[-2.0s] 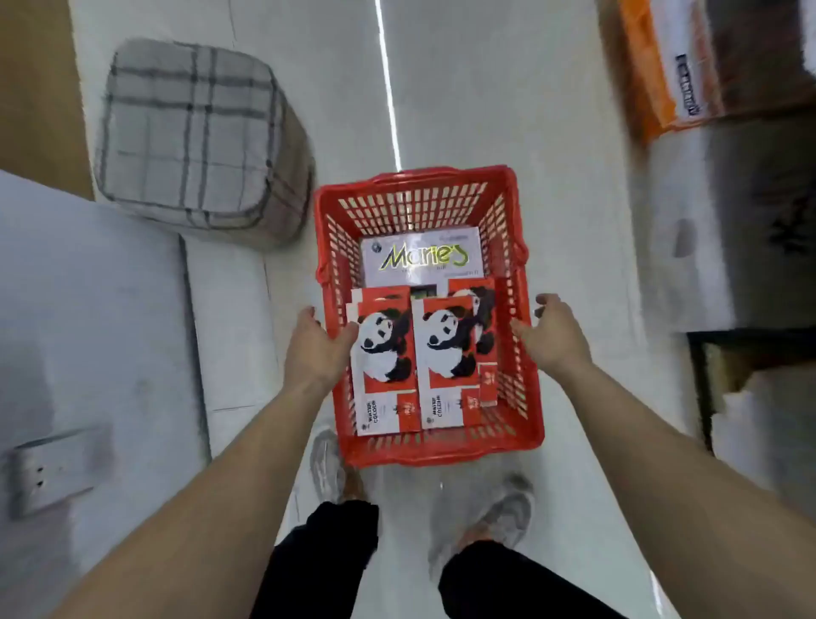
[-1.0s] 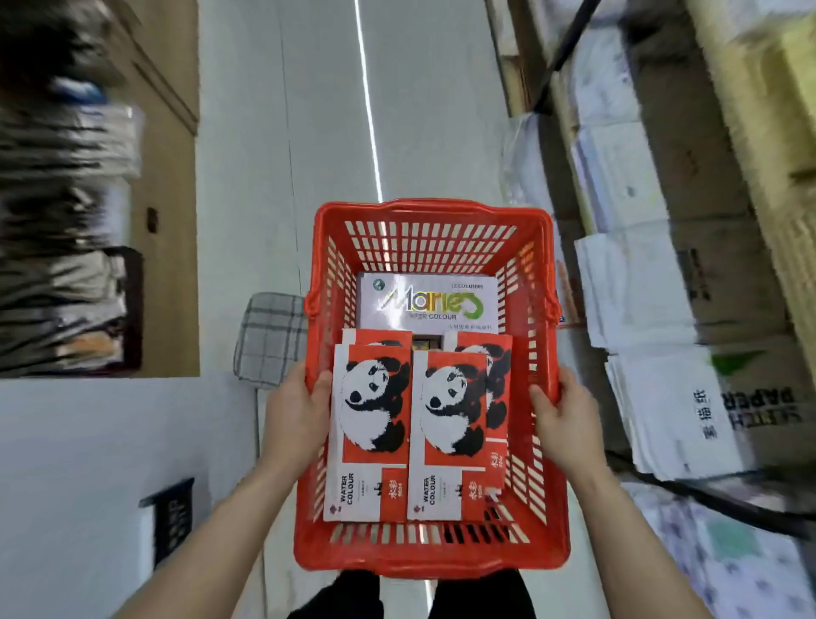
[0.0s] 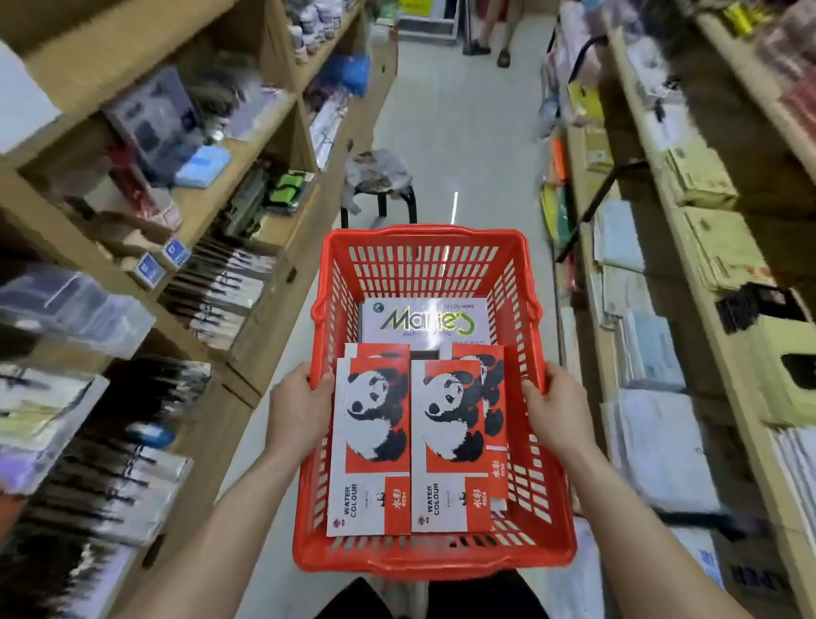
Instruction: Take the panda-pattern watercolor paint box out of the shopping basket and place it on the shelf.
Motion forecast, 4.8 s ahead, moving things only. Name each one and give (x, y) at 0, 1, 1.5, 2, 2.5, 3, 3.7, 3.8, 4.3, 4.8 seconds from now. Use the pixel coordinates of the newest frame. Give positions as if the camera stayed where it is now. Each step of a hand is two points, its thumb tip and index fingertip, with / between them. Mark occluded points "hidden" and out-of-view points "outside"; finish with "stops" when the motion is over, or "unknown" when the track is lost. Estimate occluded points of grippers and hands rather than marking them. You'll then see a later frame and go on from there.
red plastic shopping basket: (431, 398) (381, 124) (380, 128) (380, 121) (381, 119) (376, 113) stops
stack of panda watercolor boxes: (371, 440) (357, 123) (361, 129) (360, 121) (359, 120) (369, 96) (351, 72) (346, 76) (339, 92) (335, 35)
stack of panda watercolor boxes: (456, 442) (381, 69) (382, 81) (373, 70) (373, 70) (373, 70) (389, 119) (385, 121) (377, 123) (372, 57)
white Marie's watercolor boxes: (426, 324) (374, 109) (375, 118) stops
left hand: (329, 369)/(334, 381) (336, 107)/(340, 107) (342, 121)/(343, 123) (347, 122)/(345, 109) (345, 119)/(343, 113) (368, 105)/(357, 107) (346, 77)/(341, 81) (342, 81)/(336, 83) (334, 97)/(329, 100) (327, 43)/(322, 50)
right hand: (526, 379)/(523, 371) (419, 104)/(419, 106) (411, 112)/(409, 112) (359, 109)/(367, 115) (357, 114)/(361, 125) (373, 99)/(373, 96) (385, 132)/(406, 135) (380, 131)/(403, 135) (373, 126)/(394, 131) (369, 59)/(377, 59)

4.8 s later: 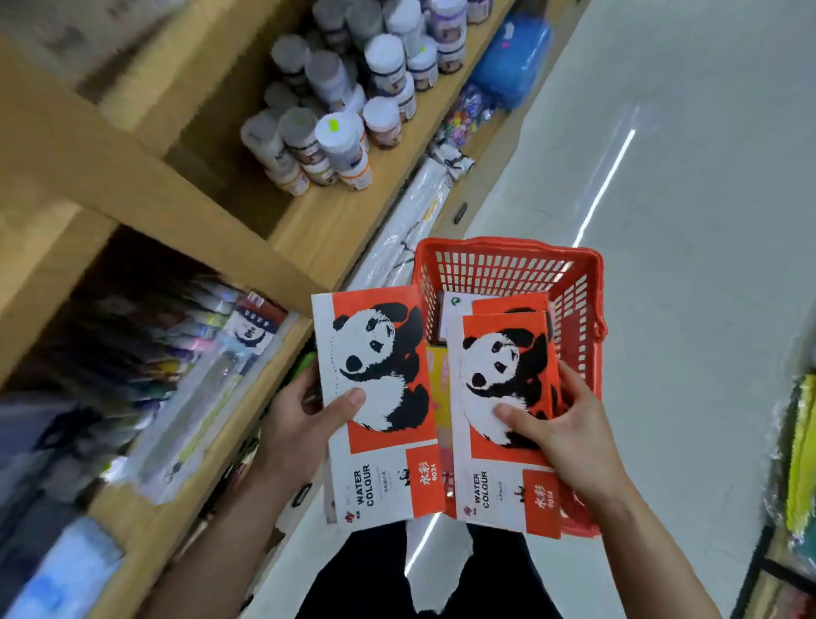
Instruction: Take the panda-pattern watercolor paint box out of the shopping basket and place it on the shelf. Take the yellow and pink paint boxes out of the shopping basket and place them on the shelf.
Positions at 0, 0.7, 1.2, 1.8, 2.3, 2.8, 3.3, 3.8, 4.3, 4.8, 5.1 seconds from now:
red plastic shopping basket: (510, 364) (510, 364) (510, 364) (510, 364) (510, 364) (510, 364) (510, 364) (501, 377) stops
stack of panda watercolor boxes: (379, 407) outside outside hidden outside outside stops
stack of panda watercolor boxes: (505, 416) outside outside outside outside outside stops
stack of yellow and pink paint boxes: (440, 389) (440, 389) (440, 389) (440, 389) (440, 389) (440, 389) (440, 389) (447, 408) (451, 408) (460, 365) (436, 365)

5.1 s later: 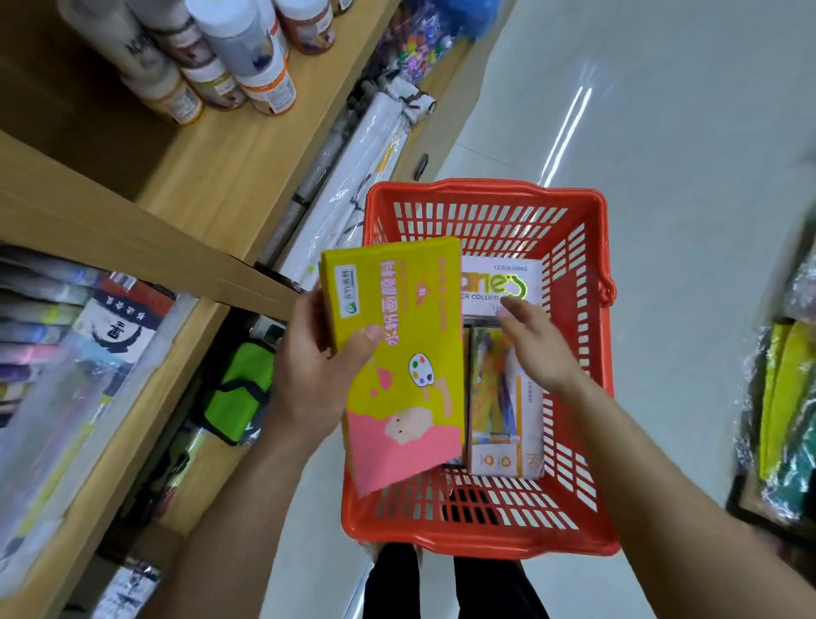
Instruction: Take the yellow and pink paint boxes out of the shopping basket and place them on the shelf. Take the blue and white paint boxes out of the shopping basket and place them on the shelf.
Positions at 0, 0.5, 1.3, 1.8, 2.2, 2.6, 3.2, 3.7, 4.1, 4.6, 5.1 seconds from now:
stack of yellow and pink paint boxes: (398, 364) (336, 450) (320, 451) hidden hidden hidden hidden hidden hidden hidden hidden
white and orange landscape paint boxes: (505, 401) (493, 405) (472, 394) hidden hidden hidden hidden hidden hidden hidden hidden
left hand: (376, 328)/(355, 294) (310, 411)/(298, 380) (276, 407)/(272, 377) unknown
right hand: (491, 315)/(497, 302) (465, 400)/(530, 380) (456, 400)/(492, 382) outside/(326, 473) unknown

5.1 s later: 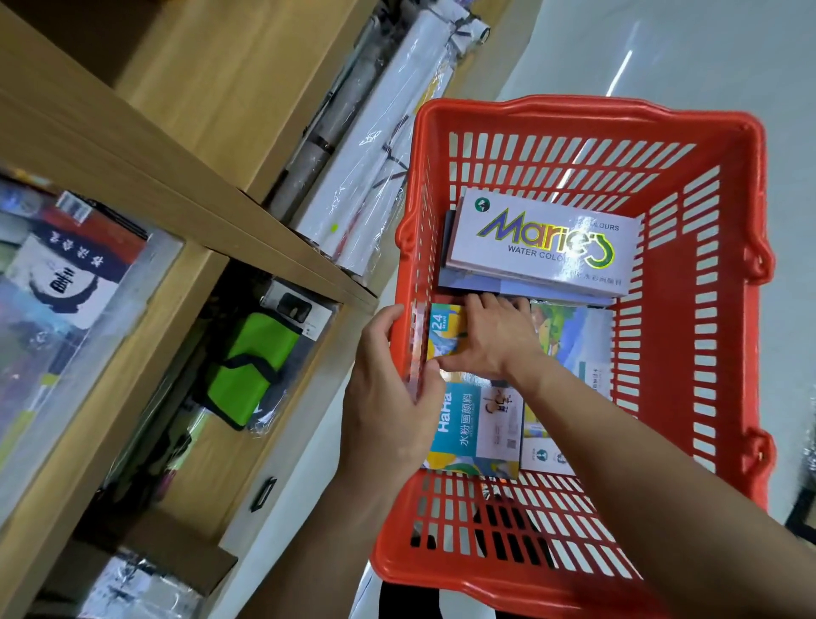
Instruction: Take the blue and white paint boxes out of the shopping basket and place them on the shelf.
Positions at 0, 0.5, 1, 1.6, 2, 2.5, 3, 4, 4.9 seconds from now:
red plastic shopping basket: (580, 357) (579, 355) (511, 332) stops
blue HiHi HaHa paint boxes: (472, 391) (495, 407) (634, 460) (664, 490) (659, 492) (630, 488) (629, 499) hidden hidden
white and green landscape paint boxes: (569, 376) (569, 376) (569, 376) (569, 364) (568, 367) (624, 346) (494, 353) hidden hidden
left hand: (432, 360)/(398, 309) (436, 370)/(405, 317) (507, 359)/(515, 348) (540, 371)/(534, 350) (558, 360)/(538, 348) (600, 333)/(586, 289) (440, 296)/(407, 226) unknown
right hand: (433, 361)/(467, 312) (465, 382)/(494, 331) (648, 438)/(673, 399) (692, 493)/(766, 521) (692, 491)/(753, 505) (660, 504)/(713, 486) (640, 487)/(706, 469) unknown

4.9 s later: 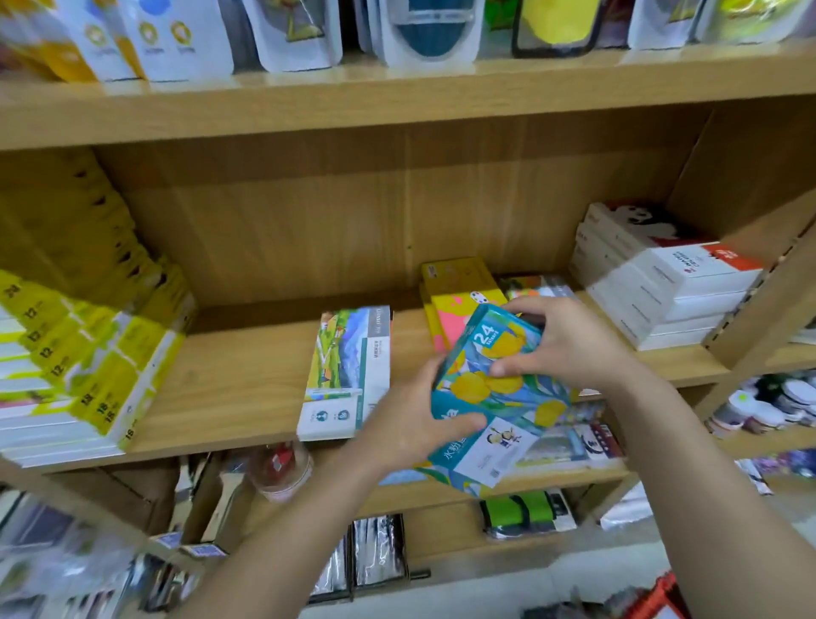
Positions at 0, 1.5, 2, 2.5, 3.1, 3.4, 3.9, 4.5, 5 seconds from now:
stack of yellow and pink paint boxes: (462, 296) (462, 296) (473, 314) (489, 311) (480, 315) (484, 313) (520, 381) (380, 320) (382, 331)
white and orange landscape paint boxes: (538, 288) (538, 288) (538, 288) (538, 288) (538, 288) (538, 288) (538, 288) (538, 288) (576, 328)
blue HiHi HaHa paint boxes: (497, 398) (363, 356) (376, 378) stops
left hand: (485, 418)/(461, 353) (293, 381)/(286, 351) (464, 360)/(435, 337) (511, 364)/(467, 326) (470, 377)/(438, 337) (491, 367)/(454, 341) (518, 450)/(494, 406) (320, 387)/(317, 364) (550, 389)/(532, 360)
right hand: (488, 375)/(489, 323) (386, 318)/(398, 341) (511, 338)/(524, 310) (523, 354)/(546, 316) (518, 386)/(541, 346) (519, 343)/(515, 346) (548, 391)/(545, 400) (404, 315)/(407, 343) (635, 350)/(639, 346)

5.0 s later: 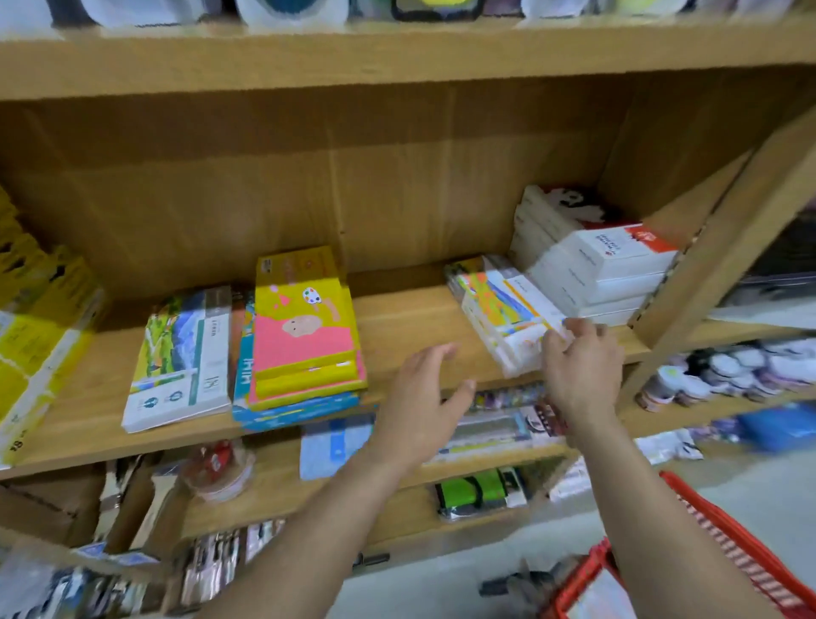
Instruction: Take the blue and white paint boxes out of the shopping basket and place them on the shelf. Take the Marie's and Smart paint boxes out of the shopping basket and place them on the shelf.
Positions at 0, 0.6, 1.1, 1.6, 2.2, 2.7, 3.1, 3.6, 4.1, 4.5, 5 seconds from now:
stack of yellow and pink paint boxes: (303, 325) (303, 325) (303, 325) (303, 325) (364, 295) (518, 266) (534, 277) hidden hidden hidden hidden
white and orange landscape paint boxes: (507, 313) (518, 353) (226, 290) (169, 336) (284, 303) (443, 281) (459, 286) hidden hidden hidden hidden
blue HiHi HaHa paint boxes: (283, 389) (283, 389) (283, 389) (283, 389) (371, 376) (507, 349) (526, 333) (526, 333) hidden hidden hidden
white and green landscape paint boxes: (180, 356) (180, 356) (180, 356) (177, 401) (294, 368) (447, 341) (463, 339) hidden hidden hidden hidden
pastel abstract-pattern paint box: (603, 600) (603, 600) (603, 600) (603, 600) (603, 600) (603, 600) (603, 600) (603, 600) outside outside outside
white Marie's watercolor boxes: (685, 564) (685, 564) (685, 564) (685, 564) (685, 564) (685, 564) (685, 564) (685, 564) (685, 564) (685, 564) (699, 594)
left hand: (470, 377)/(456, 348) (532, 396)/(514, 353) (92, 411)/(88, 383) (110, 382)/(108, 360) (261, 337)/(266, 317) (432, 311)/(417, 295) (471, 371)/(468, 345) (615, 570)/(603, 538) (604, 578)/(607, 532) (629, 569)/(624, 530) (698, 584)/(695, 549)
right hand: (556, 333)/(564, 329) (543, 372)/(546, 369) (244, 312)/(267, 293) (168, 359)/(194, 343) (345, 387)/(395, 318) (499, 343)/(552, 290) (557, 395)/(597, 362) outside outside outside outside

